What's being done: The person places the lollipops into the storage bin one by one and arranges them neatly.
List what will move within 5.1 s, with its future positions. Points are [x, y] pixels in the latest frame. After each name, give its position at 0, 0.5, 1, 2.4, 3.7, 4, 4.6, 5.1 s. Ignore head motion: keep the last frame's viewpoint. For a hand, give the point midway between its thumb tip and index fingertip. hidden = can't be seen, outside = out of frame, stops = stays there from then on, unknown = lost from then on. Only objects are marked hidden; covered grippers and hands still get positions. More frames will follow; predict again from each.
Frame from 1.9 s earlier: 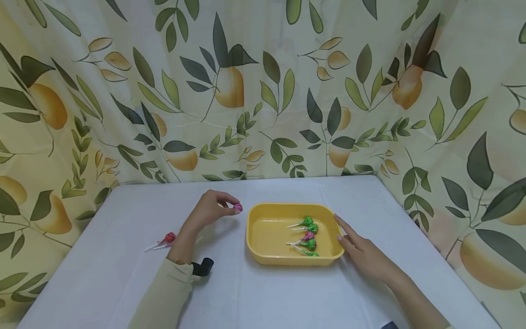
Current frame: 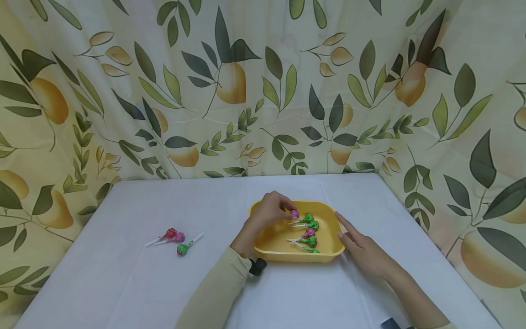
left hand: [306, 215] [306, 220] [304, 222] [303, 220] [293, 214] [282, 213] [269, 212] [252, 212]

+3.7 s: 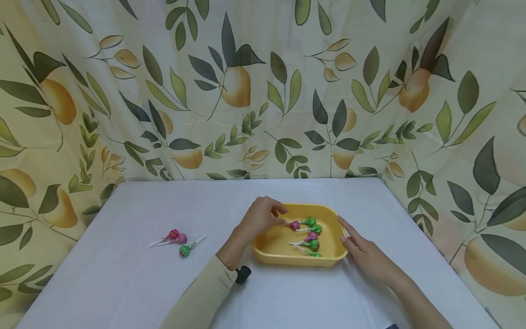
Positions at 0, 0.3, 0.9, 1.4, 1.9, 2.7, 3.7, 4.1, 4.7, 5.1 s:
left hand: [295, 217] [284, 217] [272, 215] [254, 215] [229, 218] [204, 226] [182, 234] [181, 235] [183, 235] [185, 232]

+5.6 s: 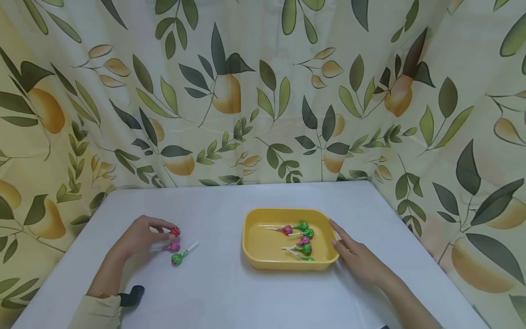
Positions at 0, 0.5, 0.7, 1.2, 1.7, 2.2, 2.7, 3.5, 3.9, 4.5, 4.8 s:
red lollipop: [174, 231] [185, 222] [191, 221] [207, 219] [222, 215] [241, 213] [258, 214] [286, 228] [289, 234] [287, 238] [287, 238]
left hand: [184, 233] [195, 224] [201, 222] [216, 221] [233, 216] [251, 215] [269, 215] [294, 230] [298, 236] stops

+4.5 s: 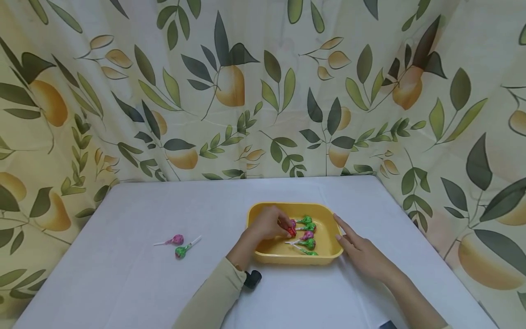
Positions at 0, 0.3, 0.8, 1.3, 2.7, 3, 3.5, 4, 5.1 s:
left hand: [300, 232] [299, 232] [300, 233] [300, 232] [284, 224] [278, 227] [252, 224] [224, 228] [190, 239]

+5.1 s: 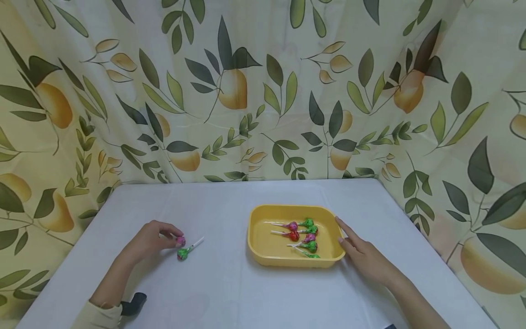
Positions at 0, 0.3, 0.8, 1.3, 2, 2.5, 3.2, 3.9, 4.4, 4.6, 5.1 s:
pink lollipop: [180, 240] [180, 240] [181, 238] [194, 227] [223, 217] [246, 215] [277, 224] [291, 235] [294, 241] stops
left hand: [191, 241] [190, 243] [192, 240] [205, 229] [236, 220] [258, 217] [289, 226] [301, 236] [305, 242] stops

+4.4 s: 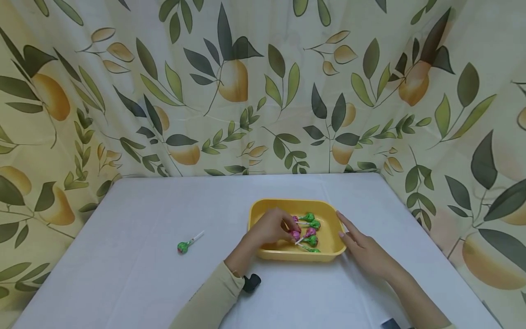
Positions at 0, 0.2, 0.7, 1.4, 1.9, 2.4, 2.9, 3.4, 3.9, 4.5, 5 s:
pink lollipop: [295, 235] [295, 235] [294, 236] [290, 249] stops
left hand: [306, 237] [305, 238] [305, 238] [304, 233] [297, 226] [277, 222] [253, 221] [226, 229] [202, 235] [191, 251] [193, 250]

